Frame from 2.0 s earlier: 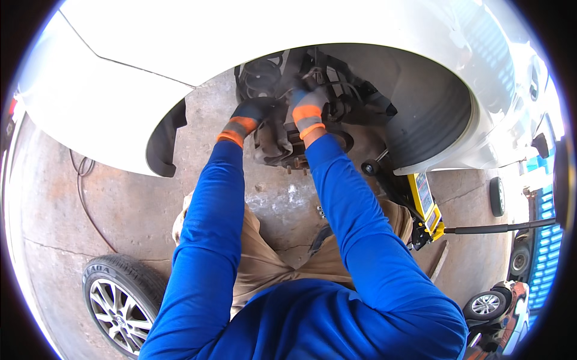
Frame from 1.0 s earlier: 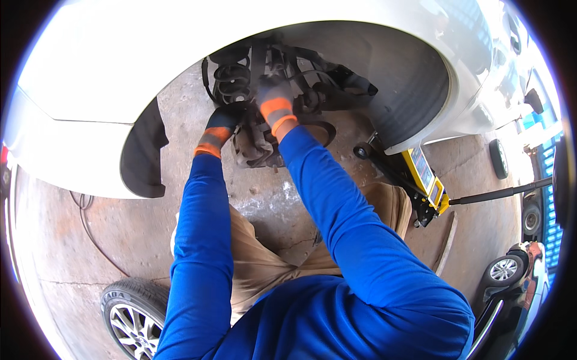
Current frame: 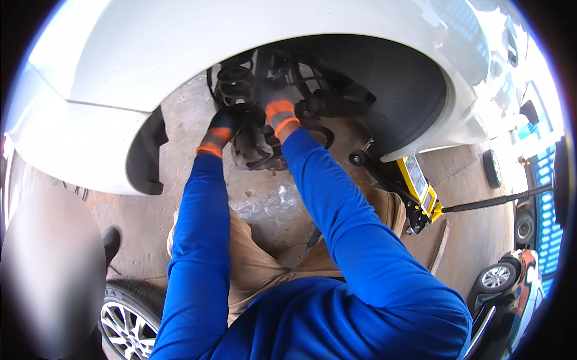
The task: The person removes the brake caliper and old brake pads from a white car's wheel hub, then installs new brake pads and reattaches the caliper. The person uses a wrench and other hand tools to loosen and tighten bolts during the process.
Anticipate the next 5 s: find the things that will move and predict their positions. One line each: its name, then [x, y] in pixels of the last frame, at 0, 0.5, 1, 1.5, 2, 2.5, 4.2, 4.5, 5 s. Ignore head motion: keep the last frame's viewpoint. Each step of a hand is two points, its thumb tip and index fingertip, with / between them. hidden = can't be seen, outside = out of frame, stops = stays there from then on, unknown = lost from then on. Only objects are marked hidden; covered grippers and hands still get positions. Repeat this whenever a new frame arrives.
small steel wrench: hidden hidden hidden hidden hidden hidden [273, 97] [285, 98] [285, 162]
left hand: [248, 112]/[250, 109] [254, 107]/[250, 110] [243, 111]/[240, 101] [251, 105]/[251, 103] [258, 108]/[259, 105] [241, 112]/[238, 109] [251, 112]/[251, 109] [257, 100]/[253, 94] [242, 106]/[243, 108]
right hand: [262, 89]/[265, 87] [243, 104]/[244, 98] [226, 107]/[229, 99] [273, 75]/[280, 69] [271, 77]/[275, 77] [227, 100]/[232, 95] [267, 83]/[273, 83] [300, 85]/[297, 83] [292, 171]/[290, 169]

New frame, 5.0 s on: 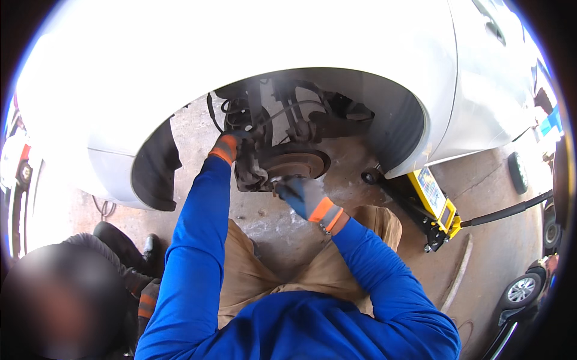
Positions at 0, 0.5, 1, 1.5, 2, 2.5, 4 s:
small steel wrench: [278, 183] [265, 208] [261, 205] [265, 198] stops
left hand: [248, 132]/[250, 134] [237, 131]/[237, 132] [226, 142]/[232, 138] [228, 140]/[233, 135] [235, 133]/[242, 133] [236, 131]/[236, 134] [231, 139]/[235, 138]
right hand: [283, 191]/[283, 189] [274, 213]/[274, 211] [272, 210]/[273, 210] [277, 203]/[278, 202] [281, 201]/[282, 200] [280, 202]/[280, 201] [276, 201]/[279, 202]

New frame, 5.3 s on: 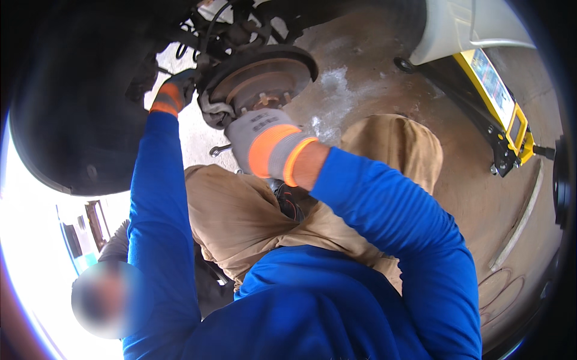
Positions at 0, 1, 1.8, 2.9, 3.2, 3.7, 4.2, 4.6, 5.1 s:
small steel wrench: [222, 148] [271, 91] [255, 103] [235, 113] [224, 122] [215, 122] [210, 127] [212, 128] [214, 122]
left hand: [195, 84]/[200, 81] [199, 73]/[205, 65] [202, 67]/[208, 67] [200, 68]/[200, 69] [195, 72]/[196, 73] [191, 73]/[193, 72] [189, 76]/[194, 75] [190, 77]/[195, 70] [193, 83]/[198, 73]
right hand: [247, 146]/[245, 143] [265, 97]/[269, 65] [255, 110]/[256, 82] [248, 113]/[252, 110] [238, 122]/[242, 117] [237, 125]/[237, 118] [228, 131]/[229, 124] [229, 131]/[232, 124] [236, 123]/[234, 117]

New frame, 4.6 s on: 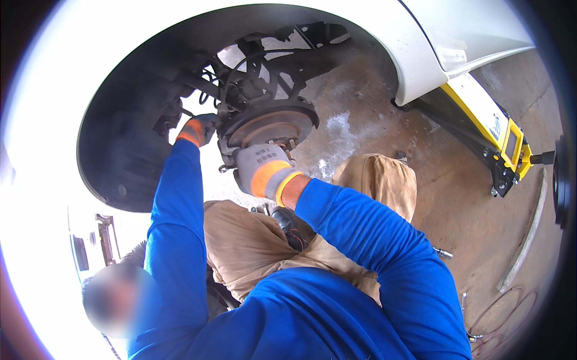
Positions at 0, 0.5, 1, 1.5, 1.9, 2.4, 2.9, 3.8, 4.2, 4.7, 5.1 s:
small steel wrench: [228, 167] [230, 163] [229, 176] [221, 177] [228, 166] [223, 168] [228, 169] [234, 166] [234, 169] [245, 166] [244, 163]
left hand: [211, 121]/[216, 115] [214, 126]/[219, 117] [212, 130]/[216, 127] [207, 130]/[209, 129] [216, 120]/[216, 121] [212, 127]/[215, 123] [214, 125]/[217, 123] [221, 114]/[216, 121] stops

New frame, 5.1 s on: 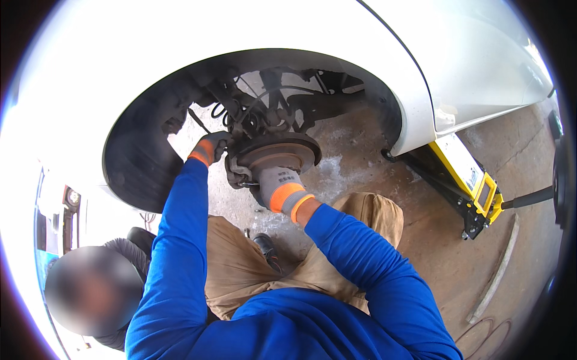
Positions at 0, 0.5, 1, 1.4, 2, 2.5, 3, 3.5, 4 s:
small steel wrench: [251, 184] [252, 183] hidden hidden hidden hidden [257, 152] [326, 138] hidden
left hand: [229, 133]/[227, 137] [229, 132]/[228, 136] [217, 139]/[217, 139] [219, 133]/[217, 135] [213, 144]/[224, 134] [217, 141]/[222, 136] [216, 125]/[225, 120] [222, 140]/[237, 138] [225, 161]/[239, 171]
right hand: [257, 185]/[260, 182] [261, 183]/[263, 180] [260, 192]/[260, 188] [257, 191]/[257, 186] [256, 190]/[256, 185] [257, 190]/[256, 186] [256, 162]/[256, 162] [324, 149]/[333, 143] [380, 207]/[384, 206]

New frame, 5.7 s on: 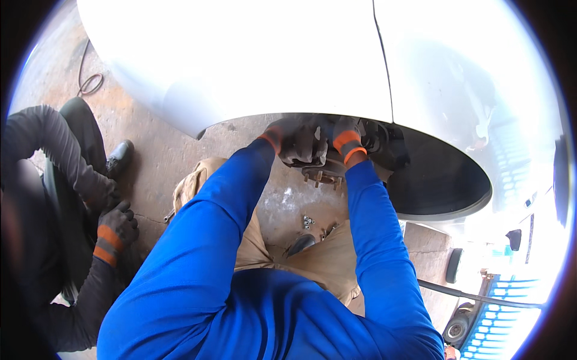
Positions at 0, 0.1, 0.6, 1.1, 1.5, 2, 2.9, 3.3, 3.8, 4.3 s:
grey metal brake caliper: [303, 144] [291, 135] [301, 129] [351, 121] [355, 130] [355, 121] [358, 124] [355, 124] [360, 130] [360, 130]
left hand: [310, 136]/[316, 132] [304, 127]/[308, 117] [304, 105]/[310, 103] [324, 96]/[329, 102] [330, 108]/[330, 109] [336, 103]/[331, 102] [335, 112]/[331, 91] [327, 107]/[324, 98] [294, 161]/[290, 134] [296, 160]/[295, 139]
right hand: [321, 127]/[327, 125] [311, 115]/[317, 114] [332, 99]/[334, 99] [364, 111]/[373, 85] [373, 122]/[376, 100] [364, 120]/[378, 97] [372, 121]/[380, 103] [370, 121]/[375, 105] [389, 162]/[399, 152] [367, 170]/[376, 158]

